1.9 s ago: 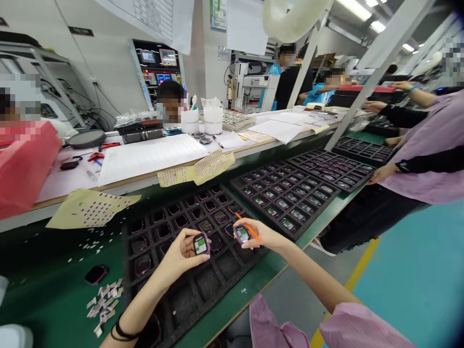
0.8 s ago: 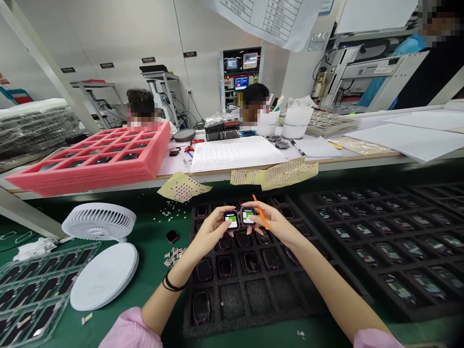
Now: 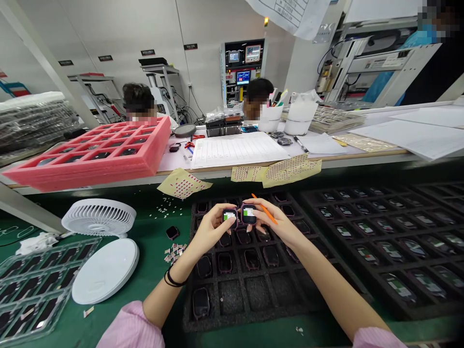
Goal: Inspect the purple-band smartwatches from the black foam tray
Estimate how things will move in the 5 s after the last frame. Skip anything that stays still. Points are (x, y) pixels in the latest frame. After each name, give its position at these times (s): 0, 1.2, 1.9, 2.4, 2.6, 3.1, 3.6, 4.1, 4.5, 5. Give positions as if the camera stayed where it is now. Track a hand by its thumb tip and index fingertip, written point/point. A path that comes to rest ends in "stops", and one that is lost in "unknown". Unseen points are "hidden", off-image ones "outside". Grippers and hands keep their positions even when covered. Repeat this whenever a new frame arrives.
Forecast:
left hand: (237, 217)/(236, 209) (229, 228)/(233, 199) (235, 218)/(232, 201) (232, 213)/(233, 202) (228, 210)/(233, 202) (232, 213)/(234, 205) (230, 212)/(235, 205) (228, 209)/(235, 206) (234, 215)/(233, 203) (235, 219)/(234, 207)
right hand: (252, 210)/(244, 204) (250, 223)/(245, 200) (249, 223)/(246, 200) (253, 213)/(246, 201) (252, 211)/(247, 202) (252, 212)/(246, 203) (253, 208)/(246, 203) (251, 212)/(247, 205) (255, 205)/(246, 203) (249, 216)/(243, 205)

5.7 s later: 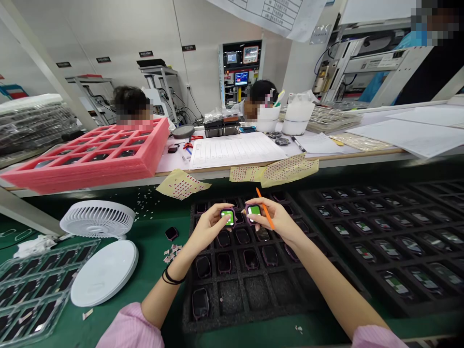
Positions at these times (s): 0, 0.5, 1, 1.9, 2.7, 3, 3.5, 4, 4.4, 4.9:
purple smartwatch: (228, 217) (229, 215) (229, 213) (229, 215) (235, 228) stops
purple smartwatch: (254, 213) (248, 211) (249, 210) (248, 211) (243, 227) stops
orange pry stick: (265, 209) (263, 210) (264, 208) (263, 210) (255, 221) (255, 223) (253, 223) (299, 219) (297, 229) (299, 240)
left hand: (233, 215)/(235, 208) (230, 215)/(233, 203) (232, 218)/(233, 202) (238, 227)/(233, 202) (235, 235)/(243, 215) (238, 238)/(248, 216) (239, 238)/(249, 217) (237, 235)/(241, 212) stops
right hand: (248, 216)/(245, 205) (250, 218)/(242, 198) (251, 217)/(243, 196) (250, 215)/(241, 198) (243, 234)/(233, 213) (247, 237)/(236, 220) (240, 239)/(233, 219) (295, 203)/(268, 217) (290, 214)/(264, 235) (286, 223)/(261, 238)

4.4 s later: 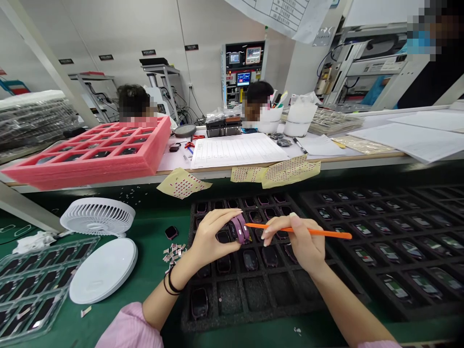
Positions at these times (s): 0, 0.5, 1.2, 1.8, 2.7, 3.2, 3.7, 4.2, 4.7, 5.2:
purple smartwatch: (237, 229) (239, 228) (234, 225) (228, 226) (225, 220) (224, 228) (225, 226) (225, 219) (235, 294) hidden
purple smartwatch: (244, 227) (245, 227) (241, 222) (236, 224) (231, 218) (233, 224) (235, 225) (246, 223) (259, 279) (263, 293)
orange pry stick: (299, 230) (301, 241) (309, 243) (278, 241) (258, 237) (254, 229) (265, 230) (266, 225) (272, 280) (354, 280)
left hand: (238, 237)/(243, 214) (238, 236)/(244, 215) (239, 237)/(241, 213) (246, 243)/(244, 218) (238, 226)/(241, 220) (235, 234)/(236, 207) (243, 237)/(235, 211) (236, 230)/(226, 206) (233, 306)/(238, 283) (265, 313)/(269, 276)
right hand: (292, 215)/(265, 235) (288, 224)/(263, 239) (292, 235)/(268, 235) (254, 237)/(249, 231) (243, 236)/(236, 219) (233, 231)/(229, 218) (246, 222)/(236, 214) (250, 221)/(240, 210) (257, 279)/(252, 273) (329, 276)/(343, 284)

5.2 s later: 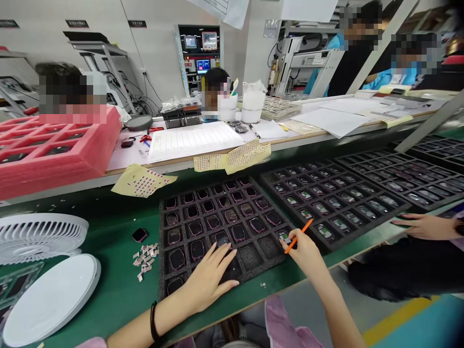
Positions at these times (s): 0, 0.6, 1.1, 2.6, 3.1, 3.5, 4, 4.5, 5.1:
purple smartwatch: (285, 239) (288, 233) (276, 224) (198, 215) (198, 212) (195, 210) (194, 208) stops
orange pry stick: (299, 236) (303, 231) (294, 222) (276, 183) (284, 179) (281, 179) (275, 180) stops
left hand: (235, 283)/(237, 251) (232, 284)/(239, 257) (235, 259)/(238, 253) (204, 208)/(208, 201) (203, 206)/(207, 200) (208, 213)/(204, 200) (210, 218)/(202, 197) (201, 205)/(199, 194) (193, 201)/(197, 193)
right hand: (283, 238)/(292, 241) (283, 232)/(298, 238) (271, 226)/(286, 229) (247, 188)/(256, 191) (257, 179)/(264, 185) (255, 180)/(261, 186) (251, 181)/(255, 186) stops

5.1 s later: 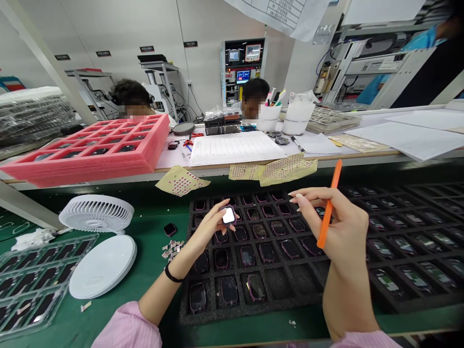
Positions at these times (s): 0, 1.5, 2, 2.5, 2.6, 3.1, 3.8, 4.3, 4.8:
purple smartwatch: (228, 215) (227, 215) (226, 214) (225, 216) (225, 214) (224, 213) (226, 210) (223, 213) (222, 207)
left hand: (228, 208)/(230, 200) (230, 210)/(232, 203) (232, 212)/(231, 203) (233, 212)/(233, 209) (236, 217)/(232, 206) (229, 208)/(230, 205) (232, 216)/(228, 196) (223, 204)/(229, 202) (225, 210)/(223, 194)

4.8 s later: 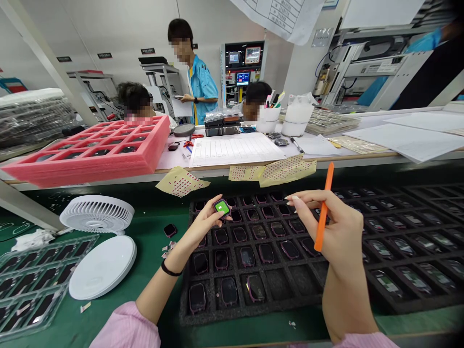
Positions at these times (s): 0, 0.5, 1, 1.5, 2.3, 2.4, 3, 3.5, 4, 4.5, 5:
purple smartwatch: (222, 208) (220, 210) (221, 207) (219, 211) (219, 221) (219, 220) (228, 219) (233, 221) (280, 279) (281, 296) (278, 286)
orange pry stick: (324, 207) (323, 207) (322, 207) (271, 228) (275, 233) (274, 232) (295, 227) (307, 231) (355, 267) (289, 276) (155, 244)
left hand: (225, 210)/(223, 195) (222, 204)/(224, 196) (227, 213)/(220, 192) (226, 214)/(225, 206) (233, 224)/(231, 210) (233, 223)/(231, 209) (236, 230)/(231, 201) (244, 237)/(240, 208) (285, 278)/(281, 272) (264, 274)/(262, 277) (153, 248)/(151, 254)
right hand: (294, 202)/(296, 206) (293, 202)/(296, 206) (292, 202)/(293, 206) (261, 218)/(243, 220) (262, 218)/(248, 233) (261, 218)/(248, 232) (281, 210)/(263, 220) (295, 212)/(272, 223) (349, 245)/(325, 258) (268, 266)/(267, 278) (269, 282)/(267, 286)

